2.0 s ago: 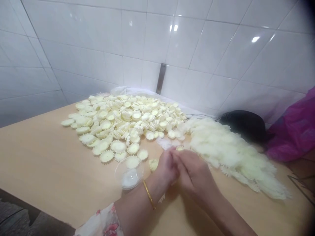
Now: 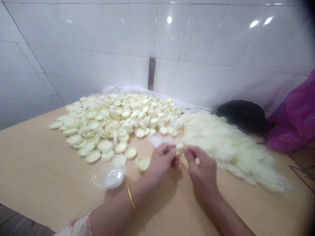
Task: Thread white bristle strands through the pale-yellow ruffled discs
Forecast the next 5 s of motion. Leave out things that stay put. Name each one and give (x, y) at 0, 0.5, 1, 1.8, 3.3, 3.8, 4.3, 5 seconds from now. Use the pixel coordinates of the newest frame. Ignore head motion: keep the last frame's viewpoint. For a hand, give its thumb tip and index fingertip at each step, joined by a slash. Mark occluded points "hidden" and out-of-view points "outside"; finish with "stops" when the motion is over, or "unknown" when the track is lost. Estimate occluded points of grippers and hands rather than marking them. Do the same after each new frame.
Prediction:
pale-yellow ruffled disc flower: (180, 150) (176, 156) (173, 156) (179, 155) hidden hidden (159, 148) (153, 149)
left hand: (179, 149)/(179, 150) (179, 149)/(180, 150) (173, 142)/(178, 157) (180, 152)/(178, 158) (184, 158)/(183, 167) (160, 134)/(165, 135) (159, 136)/(171, 144) unknown
right hand: (186, 150)/(183, 153) (187, 151)/(183, 146) (179, 154)/(174, 147) (181, 149)/(181, 158) (134, 157)/(132, 160) (178, 142)/(177, 144) (88, 193)/(97, 190) (155, 157)/(146, 153)

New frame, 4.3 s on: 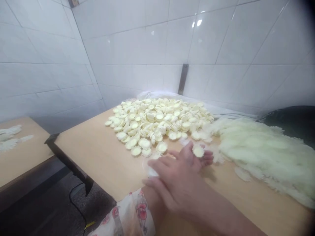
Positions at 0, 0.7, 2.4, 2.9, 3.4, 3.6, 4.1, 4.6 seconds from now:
pale-yellow ruffled disc flower: (198, 151) (199, 150) (209, 149) (208, 146) (209, 143) (211, 147) (228, 164) hidden
right hand: (152, 175)/(154, 176) (203, 158)/(190, 153) (218, 158)/(209, 151) (135, 183)/(153, 185) (207, 155)/(194, 152) (221, 160)/(210, 145) (231, 164)/(220, 156) (252, 154)/(245, 169)

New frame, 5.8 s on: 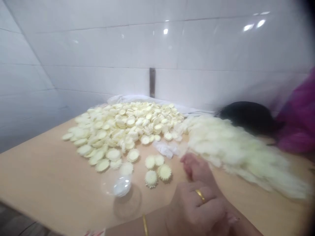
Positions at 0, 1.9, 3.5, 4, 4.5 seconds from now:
left hand: (238, 221)/(230, 220) (245, 234)/(230, 232) (167, 143)/(174, 145) (168, 145)/(174, 145) (166, 145)/(173, 145)
right hand: (185, 153)/(184, 164) (144, 166)/(149, 168) (94, 208)/(108, 204) (108, 200)/(116, 194) (158, 161)/(154, 169)

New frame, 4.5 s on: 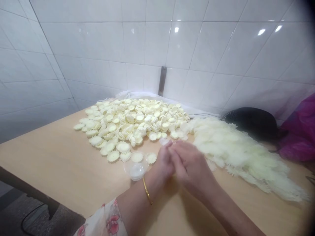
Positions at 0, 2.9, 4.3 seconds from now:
right hand: (170, 154)/(164, 161) (178, 160)/(168, 155) (217, 147)/(217, 162)

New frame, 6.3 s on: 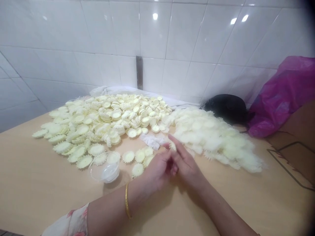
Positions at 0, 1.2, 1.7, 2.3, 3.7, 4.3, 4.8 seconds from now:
pale-yellow ruffled disc flower: (172, 147) (177, 152) (184, 145) hidden (179, 150) (165, 155) (155, 159)
left hand: (177, 150)/(176, 158) (176, 154)/(176, 152) (174, 146)/(174, 145) (177, 145)/(181, 152) (224, 229)/(217, 228) outside/(220, 216) unknown
right hand: (172, 150)/(168, 137) (182, 142)/(171, 151) (187, 140)/(188, 155) (177, 152)/(169, 141) (183, 145)/(174, 141) (177, 147)/(176, 156) (159, 146)/(157, 146)

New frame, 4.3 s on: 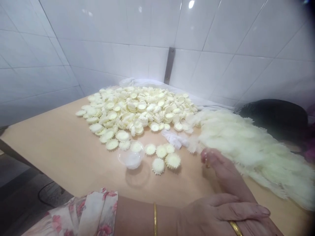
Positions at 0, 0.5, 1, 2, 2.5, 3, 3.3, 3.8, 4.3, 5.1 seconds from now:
pale-yellow ruffled disc flower: (194, 156) (180, 157) (180, 157) (180, 157) (180, 157) (180, 157) (180, 157) (180, 157) (170, 159) (205, 153)
small crumpled white cloth: (174, 138) (174, 138) (190, 128) (200, 173) (194, 141) (163, 136) (169, 139) stops
right hand: (207, 151)/(203, 160) (184, 145)/(180, 144) (194, 125)/(194, 126) (203, 175)/(195, 174) (207, 144)/(197, 143) (172, 136)/(164, 132) (187, 140)/(183, 141) (181, 155)/(178, 154) (173, 154)/(170, 158) (206, 139)/(204, 145)

